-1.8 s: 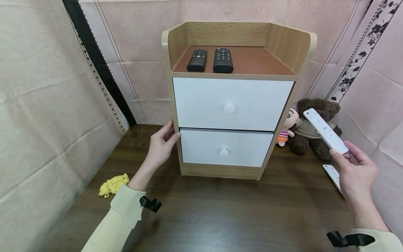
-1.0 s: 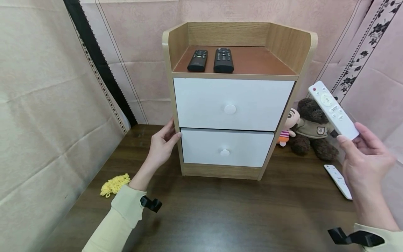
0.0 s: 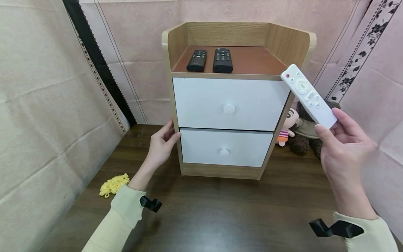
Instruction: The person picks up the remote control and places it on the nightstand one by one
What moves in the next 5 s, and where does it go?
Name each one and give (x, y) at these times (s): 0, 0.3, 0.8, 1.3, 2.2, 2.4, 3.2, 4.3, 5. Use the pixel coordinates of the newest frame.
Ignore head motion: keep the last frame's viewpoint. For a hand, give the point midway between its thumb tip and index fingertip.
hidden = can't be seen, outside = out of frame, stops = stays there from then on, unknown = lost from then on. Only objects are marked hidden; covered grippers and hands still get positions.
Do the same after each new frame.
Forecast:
white remote control: (309, 97) (298, 86) (280, 66) (273, 53) (252, 54) (250, 60) (247, 60) stops
right hand: (322, 117) (312, 108) (296, 86) (285, 68) (256, 58) (254, 59) (247, 63) (267, 62) (316, 95)

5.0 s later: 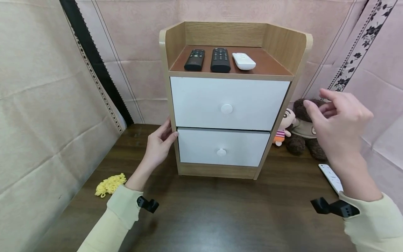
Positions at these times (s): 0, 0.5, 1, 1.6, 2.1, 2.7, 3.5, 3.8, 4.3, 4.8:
white remote control: (332, 178) (332, 178) (332, 178) (332, 178) (332, 178) (336, 179) (336, 179) (337, 181) (338, 179) (338, 172)
right hand: (312, 95) (326, 134) (335, 157) (337, 171) (342, 182) (342, 187) (343, 192) (345, 193) (344, 189) (349, 180)

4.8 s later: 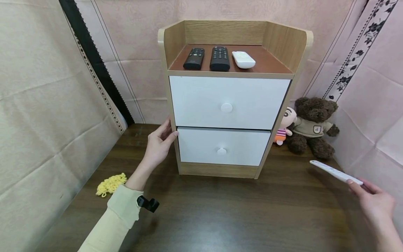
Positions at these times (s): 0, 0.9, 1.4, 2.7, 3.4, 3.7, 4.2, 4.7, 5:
white remote control: (336, 172) (328, 147) (325, 133) (305, 95) (295, 66) (286, 58) (281, 52) (272, 53) (272, 53)
right hand: (351, 180) (349, 158) (348, 145) (331, 106) (316, 81) (301, 74) (288, 62) (276, 57) (274, 57)

